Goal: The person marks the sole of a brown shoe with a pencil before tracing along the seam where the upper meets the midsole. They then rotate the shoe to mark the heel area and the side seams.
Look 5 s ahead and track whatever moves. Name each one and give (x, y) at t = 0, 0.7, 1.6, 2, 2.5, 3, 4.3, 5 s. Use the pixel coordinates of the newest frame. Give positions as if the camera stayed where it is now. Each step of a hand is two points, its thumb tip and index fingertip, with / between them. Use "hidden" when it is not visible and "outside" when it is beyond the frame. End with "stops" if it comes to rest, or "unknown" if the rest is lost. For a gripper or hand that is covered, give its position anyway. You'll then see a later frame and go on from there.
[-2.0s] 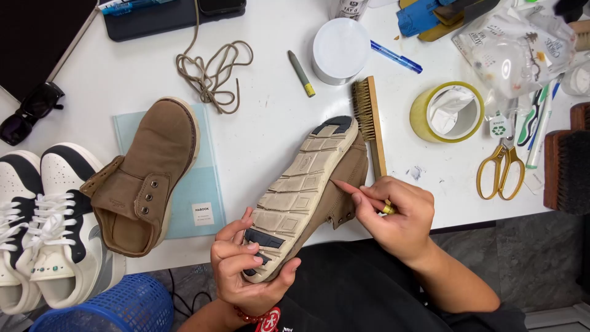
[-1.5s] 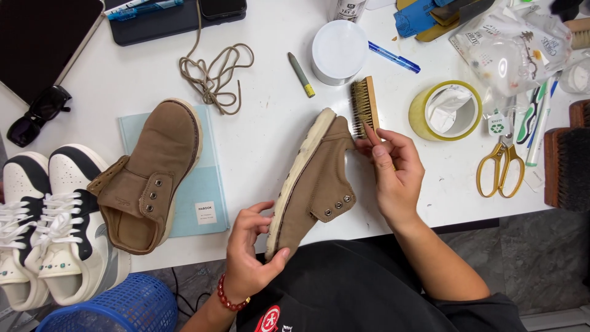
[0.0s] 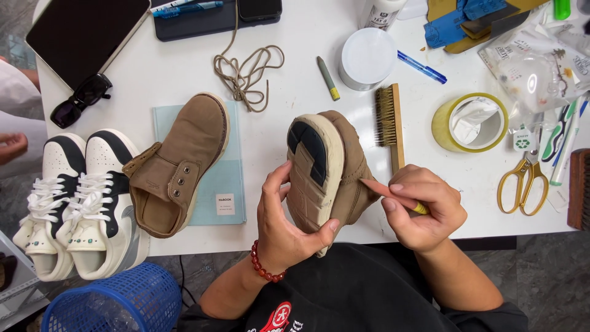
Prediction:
brown suede shoe with cream sole: (326, 173) (340, 182) (319, 210) (320, 202) (316, 201) (309, 187) (309, 185) (312, 182)
reddish-brown pencil with yellow label: (395, 196) (440, 194) (427, 225) (431, 239) (421, 243) (413, 260) (429, 171) (415, 225)
left hand: (334, 218)/(289, 161) (330, 227)/(292, 174) (327, 259)/(310, 214) (352, 265)/(329, 207) (353, 263)/(329, 212) (341, 245)/(324, 233) (335, 231)/(331, 234) (337, 229)/(340, 237)
right hand: (387, 191)/(398, 184) (427, 204)/(434, 187) (413, 232)/(407, 222) (399, 235)/(402, 230) (387, 238)/(394, 233) (381, 254)/(391, 250) (400, 161)/(412, 149) (388, 222)/(392, 215)

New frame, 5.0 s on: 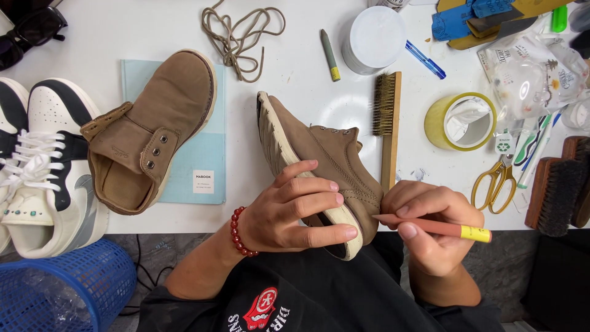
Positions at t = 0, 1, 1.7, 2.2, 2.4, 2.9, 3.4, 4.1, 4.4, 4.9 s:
brown suede shoe with cream sole: (321, 172) (314, 163) (314, 162) (313, 162) (313, 163) (313, 163) (314, 164) (313, 164) (329, 173) (322, 203)
reddish-brown pencil with yellow label: (432, 227) (415, 222) (415, 222) (416, 221) (414, 222) (414, 220) (416, 222) (416, 223) (462, 234) (425, 215)
left hand: (343, 223)/(352, 235) (346, 228)/(352, 234) (347, 239)/(351, 234) (349, 242)/(352, 234) (348, 242)/(351, 234) (350, 245)/(351, 236) (349, 245)/(352, 238) (346, 238)/(352, 237) (350, 233)/(345, 182) (332, 242)/(320, 167)
right hand: (403, 221)/(406, 214) (386, 214)/(393, 218) (384, 214)/(394, 218) (383, 212)/(394, 217) (381, 214)/(393, 219) (383, 214)/(393, 218) (382, 215)/(394, 221) (385, 214)/(395, 220) (452, 236)/(448, 216) (407, 212)/(403, 204)

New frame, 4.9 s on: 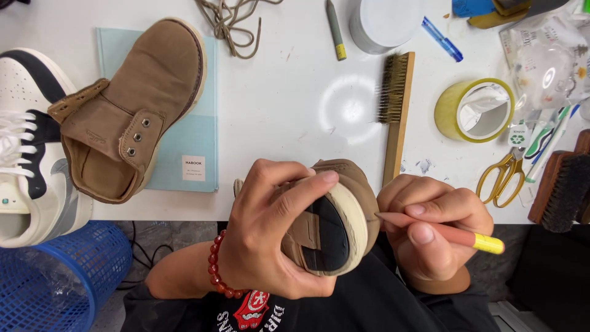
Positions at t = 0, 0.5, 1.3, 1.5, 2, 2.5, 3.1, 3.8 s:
brown suede shoe with cream sole: (327, 212) (328, 208) (329, 210) (327, 204) (318, 198) (316, 197) stops
reddish-brown pencil with yellow label: (442, 231) (437, 224) (441, 233) (447, 240) (443, 262) (441, 265) (446, 273) (443, 273)
left hand: (335, 252)/(328, 174) (333, 250)/(334, 182) (338, 254)/(336, 191) (351, 261)/(337, 203) (362, 271)/(337, 225) (366, 266)/(333, 226) (369, 266)/(332, 229) (371, 260)/(329, 225)
right hand: (421, 227)/(417, 216) (410, 218)/(409, 217) (410, 222)/(413, 220) (417, 230)/(419, 221) (416, 251)/(425, 239) (411, 249)/(418, 238) (416, 250)/(427, 242) (413, 250)/(423, 242)

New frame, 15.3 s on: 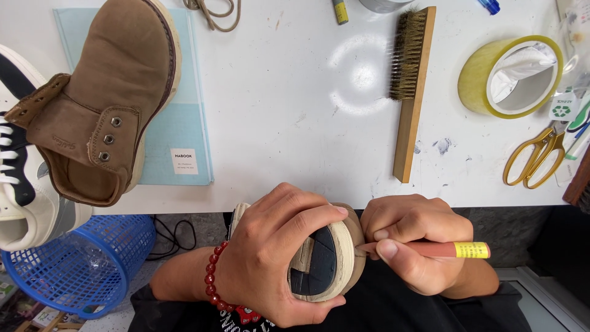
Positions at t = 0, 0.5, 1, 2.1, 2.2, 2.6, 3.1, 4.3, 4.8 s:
brown suede shoe with cream sole: (320, 252) (321, 254) (322, 255) (320, 255) (320, 253) (321, 253) (319, 255) (316, 208) (317, 204)
reddish-brown pencil with yellow label: (424, 249) (424, 255) (425, 261) (425, 262) (425, 256) (426, 257) (423, 258) outside outside
left hand: (341, 297)/(340, 211) (341, 299)/(342, 215) (342, 299)/(342, 215) (343, 299)/(342, 217) (344, 299)/(342, 216) (345, 298)/(341, 215) (341, 297)/(339, 217) (372, 289)/(354, 276) (376, 288)/(356, 272)
right hand: (384, 240)/(393, 247) (383, 251)/(398, 257) (384, 258)/(398, 260) (385, 256)/(399, 259) (385, 248)/(395, 253) (384, 254)/(398, 256) (383, 253)/(397, 258) (414, 299)/(435, 296) (417, 301)/(429, 290)

